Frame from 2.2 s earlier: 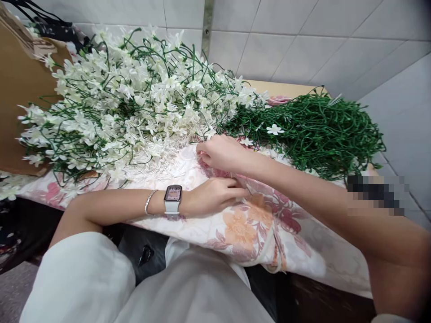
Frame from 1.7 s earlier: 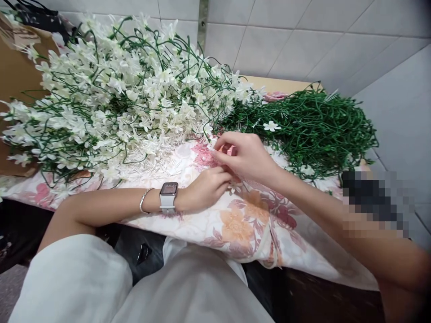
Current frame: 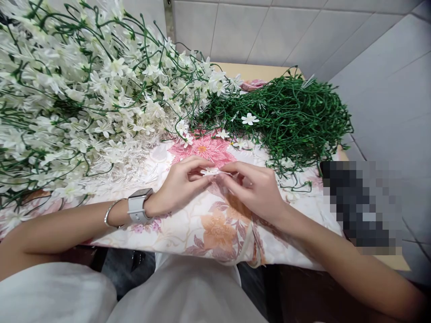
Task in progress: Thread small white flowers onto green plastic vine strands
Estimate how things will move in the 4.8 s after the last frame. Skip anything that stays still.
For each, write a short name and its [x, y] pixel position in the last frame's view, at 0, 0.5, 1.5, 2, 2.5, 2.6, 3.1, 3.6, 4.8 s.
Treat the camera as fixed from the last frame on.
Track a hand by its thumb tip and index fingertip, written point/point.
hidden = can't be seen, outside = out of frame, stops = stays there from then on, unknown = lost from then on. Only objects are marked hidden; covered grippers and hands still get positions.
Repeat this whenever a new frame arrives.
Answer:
small white flower: [211, 171] [210, 174] [216, 174] [220, 174] [217, 187] [216, 186] [214, 188] [213, 180] [212, 180]
left hand: [215, 178]/[217, 166] [216, 181]/[220, 169] [215, 180]/[224, 171] [224, 179]/[218, 195] [219, 191]/[218, 199] [218, 190]/[217, 199] [222, 200]/[224, 192] [215, 183]/[213, 195] [215, 182]/[214, 195]
right hand: [225, 174]/[221, 175] [220, 179]/[216, 179] [224, 174]/[220, 175] [221, 199]/[212, 198] [225, 182]/[221, 183] [223, 182]/[222, 186] [224, 184]/[224, 192] [270, 151]/[281, 156] [359, 117]/[350, 108]

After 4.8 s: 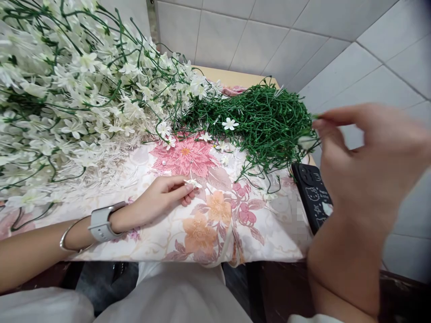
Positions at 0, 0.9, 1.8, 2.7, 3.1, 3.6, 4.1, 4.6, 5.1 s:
small white flower: [193, 183] [193, 183] [196, 187] [198, 188] [189, 172] [190, 176] [195, 184] [196, 189] [193, 187]
green plastic vine strand: [306, 141] [286, 166] [236, 169] [214, 189] [204, 169] [201, 175] [222, 167] [200, 153] [205, 156]
left hand: [195, 185]/[195, 198] [196, 186]/[194, 199] [197, 190]/[206, 194] [200, 194]/[209, 201] [191, 177]/[198, 181] [192, 182]/[200, 188] [198, 187]/[195, 202] [196, 192]/[192, 205] [193, 188]/[189, 202]
right hand: [316, 125]/[310, 117] [293, 133]/[289, 125] [241, 148]/[241, 147] [203, 175]/[205, 179] [238, 159]/[237, 163] [215, 177]/[210, 173] [222, 161]/[228, 164] [198, 181]/[205, 186] [195, 184]/[202, 187]

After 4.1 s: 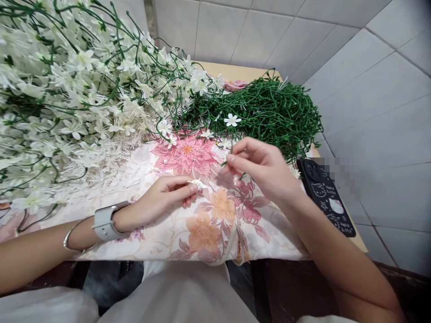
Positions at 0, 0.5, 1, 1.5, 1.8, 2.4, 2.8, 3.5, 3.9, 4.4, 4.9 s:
small white flower: [197, 183] [199, 187] [195, 186] [193, 186] [195, 187] [193, 188] [195, 188] [205, 209] stops
green plastic vine strand: [226, 164] [203, 151] [208, 154] [209, 167] [211, 162] [208, 164] [211, 164] [225, 197] stops
small white flower: hidden hidden hidden hidden hidden hidden hidden [222, 142] [222, 142] [218, 145] [190, 177]
left hand: [201, 186]/[198, 201] [199, 191]/[195, 204] [196, 187]/[192, 201] [195, 187]/[195, 198] [195, 186]/[191, 201] [193, 188]/[188, 202] [192, 195]/[186, 206] [197, 190]/[193, 191] [193, 185]/[194, 189] [196, 185]/[197, 190] [195, 177]/[193, 172]
right hand: [225, 159]/[231, 161] [201, 180]/[208, 184] [197, 182]/[205, 186] [197, 188]/[200, 191] [197, 184]/[204, 189] [195, 186]/[201, 190] [198, 182]/[201, 179] [232, 153]/[231, 154] [222, 152]/[220, 151] [229, 151]/[221, 150] [208, 187]/[198, 180]

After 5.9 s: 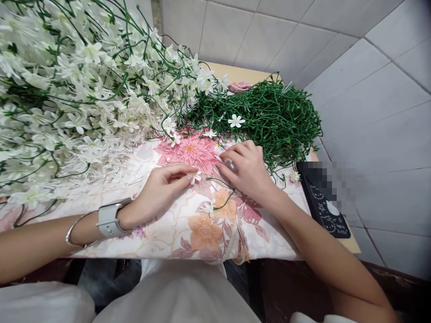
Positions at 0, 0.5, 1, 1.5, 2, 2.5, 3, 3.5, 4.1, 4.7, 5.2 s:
small white flower: [209, 206] [209, 206] [209, 206] [209, 206] [209, 206] [209, 206] [209, 206] [209, 206] [207, 206] [209, 209] [206, 215]
green plastic vine strand: [230, 189] [230, 189] [230, 189] [230, 189] [230, 189] [230, 189] [230, 189] [230, 189] [225, 192] [228, 193] [217, 199]
small white flower: [196, 177] [196, 179] [198, 181] [198, 177] [200, 175] [201, 183] [202, 186] [196, 175] [197, 180] [199, 183] [199, 185]
left hand: [195, 177]/[199, 172] [197, 184]/[202, 175] [198, 184]/[203, 173] [202, 186]/[206, 164] [201, 182]/[198, 196] [203, 189]/[194, 201] [204, 188]/[205, 198] [200, 181]/[200, 195] [200, 183]/[197, 198] [202, 187]/[196, 200] [201, 189]/[193, 202]
right hand: [221, 161]/[222, 161] [206, 179]/[202, 179] [205, 181]/[203, 183] [207, 177]/[202, 177] [212, 180]/[209, 180] [208, 194]/[202, 193] [210, 183]/[206, 183] [220, 173]/[218, 174] [215, 179]/[209, 180] [211, 184]/[207, 186] [206, 186]/[205, 195]

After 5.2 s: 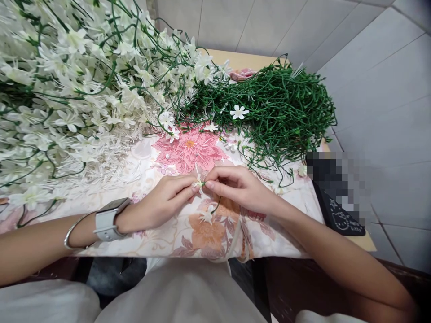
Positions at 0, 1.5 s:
small white flower: [207, 214] [213, 190]
green plastic vine strand: [218, 197] [220, 165]
small white flower: [199, 183] [193, 175]
left hand: [201, 186]/[193, 201] [198, 177]/[188, 194]
right hand: [206, 184]/[206, 192] [252, 150]/[234, 142]

